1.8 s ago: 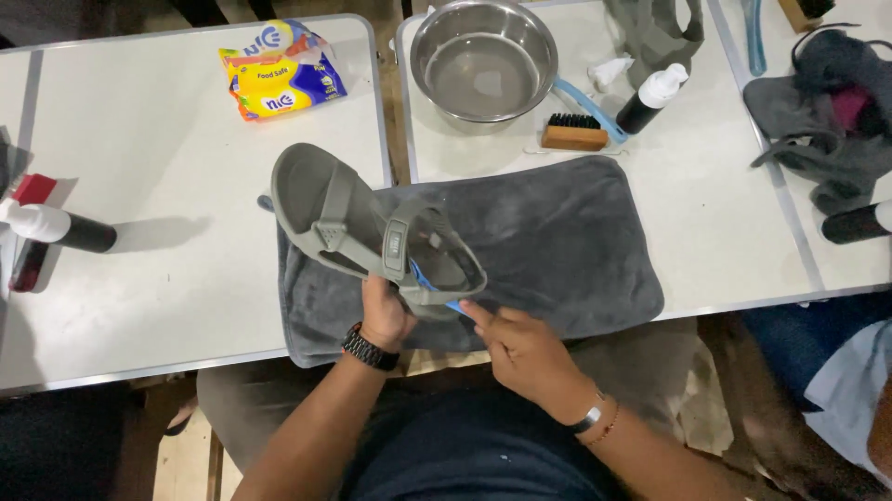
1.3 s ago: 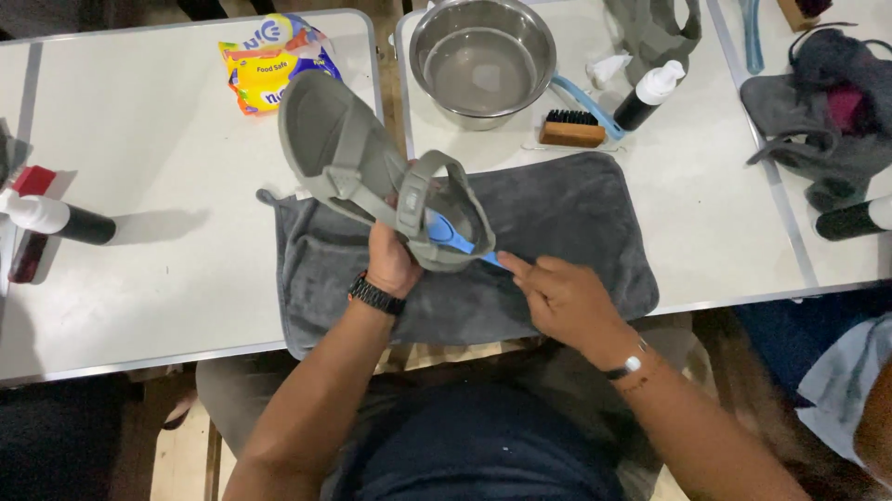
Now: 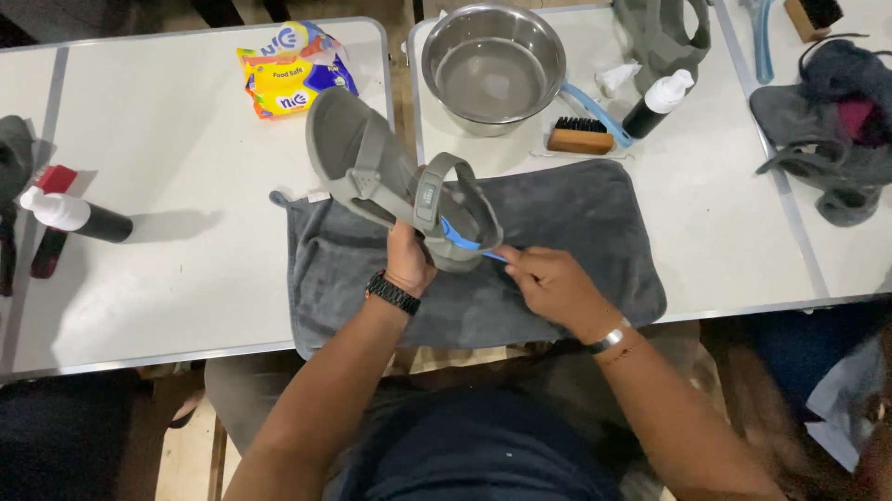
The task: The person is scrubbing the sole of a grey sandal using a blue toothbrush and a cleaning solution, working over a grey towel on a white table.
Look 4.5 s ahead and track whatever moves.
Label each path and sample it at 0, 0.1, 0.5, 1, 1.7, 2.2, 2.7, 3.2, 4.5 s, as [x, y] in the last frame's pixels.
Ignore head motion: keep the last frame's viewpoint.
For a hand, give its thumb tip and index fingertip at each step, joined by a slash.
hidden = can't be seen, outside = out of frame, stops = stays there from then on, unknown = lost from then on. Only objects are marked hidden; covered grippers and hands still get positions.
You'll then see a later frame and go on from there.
blue long-handled toothbrush: [485, 252] [480, 247] [509, 244] [513, 247] [510, 246] [508, 256] [493, 257] [484, 259] [490, 264]
left hand: [413, 195]/[427, 172] [408, 195]/[429, 178] [411, 194]/[430, 172] [402, 188]/[427, 175] [417, 192]/[439, 183] [408, 190]/[428, 179] [420, 193]/[446, 181] [420, 202]/[435, 186] [422, 192]/[444, 183]
right hand: [513, 266]/[497, 251] [508, 262]/[493, 248] [546, 256]/[532, 255] [560, 261]/[553, 271] [560, 267]/[531, 254] [556, 272]/[535, 266] [528, 279]/[513, 272] [516, 278]/[505, 279] [519, 282]/[508, 272]

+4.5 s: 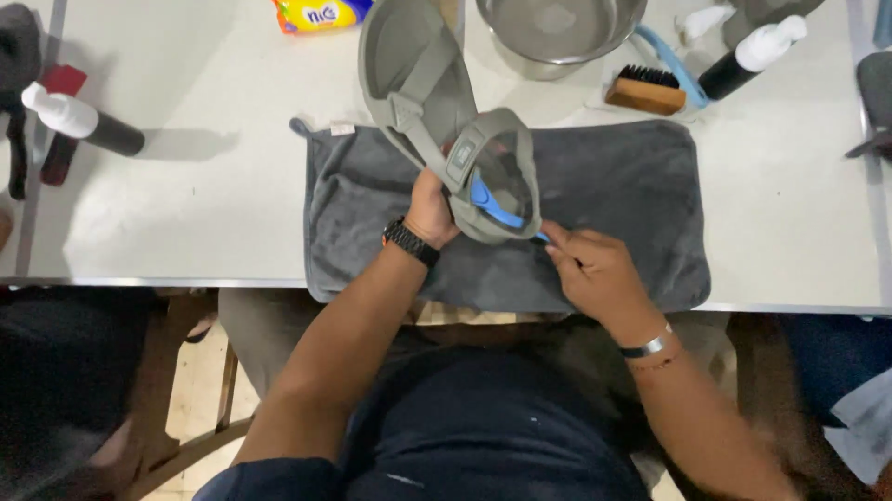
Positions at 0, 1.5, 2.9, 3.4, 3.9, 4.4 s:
blue long-handled toothbrush: [523, 225] [524, 244] [526, 237] [524, 238] [529, 261] [531, 262]
left hand: [459, 135]/[485, 128] [469, 153]/[482, 122] [483, 152]/[482, 115] [463, 156]/[488, 123] [455, 155]/[494, 127] [435, 141]/[486, 132]
right hand: [552, 249]/[541, 237] [552, 275]/[544, 254] [552, 264]/[546, 247] [552, 267]/[546, 246] [573, 304]/[559, 274] [572, 305]/[558, 271]

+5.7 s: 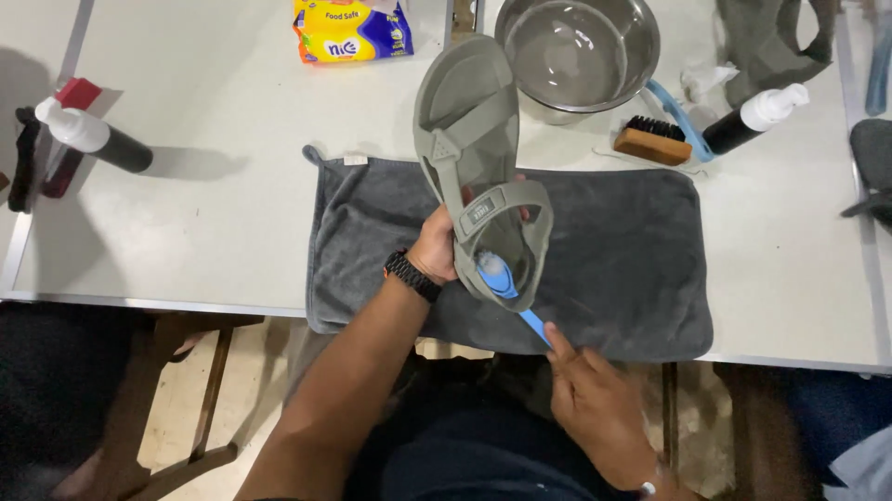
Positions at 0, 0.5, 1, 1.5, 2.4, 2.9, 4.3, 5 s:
grey strapped sandal: [478, 173] [471, 168] [477, 173] [482, 172] [478, 175] [486, 174] [457, 168] [454, 164]
blue long-handled toothbrush: [525, 313] [520, 315] [519, 276] [547, 278] [514, 292] [531, 303] [542, 317] [543, 297]
left hand: [469, 194]/[523, 183] [462, 189]/[517, 177] [462, 189]/[499, 174] [482, 198]/[516, 172] [471, 194]/[507, 175] [472, 192]/[516, 178] [460, 191]/[493, 174] [460, 196]/[490, 180]
right hand: [555, 359]/[549, 326] [557, 363]/[547, 329] [542, 318]/[545, 327] [581, 328]/[564, 291] [531, 328]/[523, 314] [552, 339]/[546, 308] [590, 367]/[571, 329] [588, 369]/[569, 323]

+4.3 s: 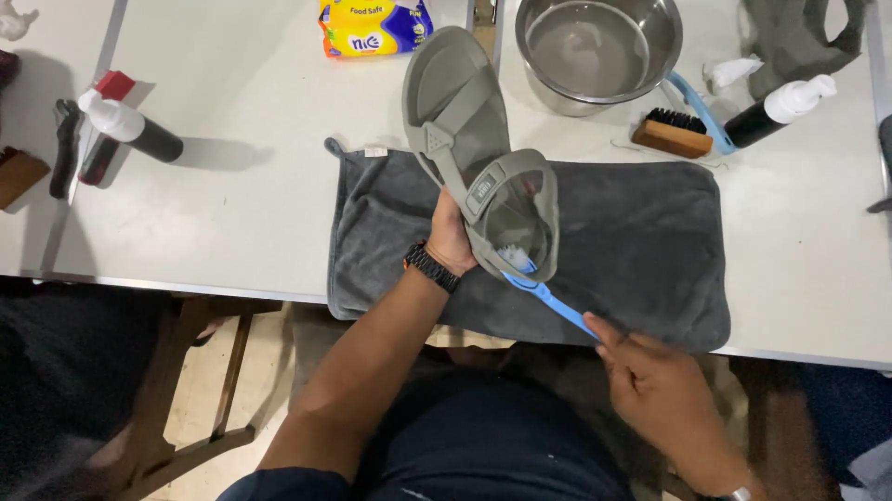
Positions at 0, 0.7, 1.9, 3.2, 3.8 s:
blue long-handled toothbrush: [556, 303] [558, 284] [541, 265] [521, 267] [554, 270]
left hand: [477, 179]/[510, 162] [477, 184]/[507, 168] [484, 187]/[511, 175] [479, 187]/[506, 177] [479, 189]/[507, 181]
right hand: [603, 353]/[585, 316] [601, 354]/[583, 309] [564, 302]/[565, 327] [535, 295]/[531, 271] [594, 323]/[579, 284]

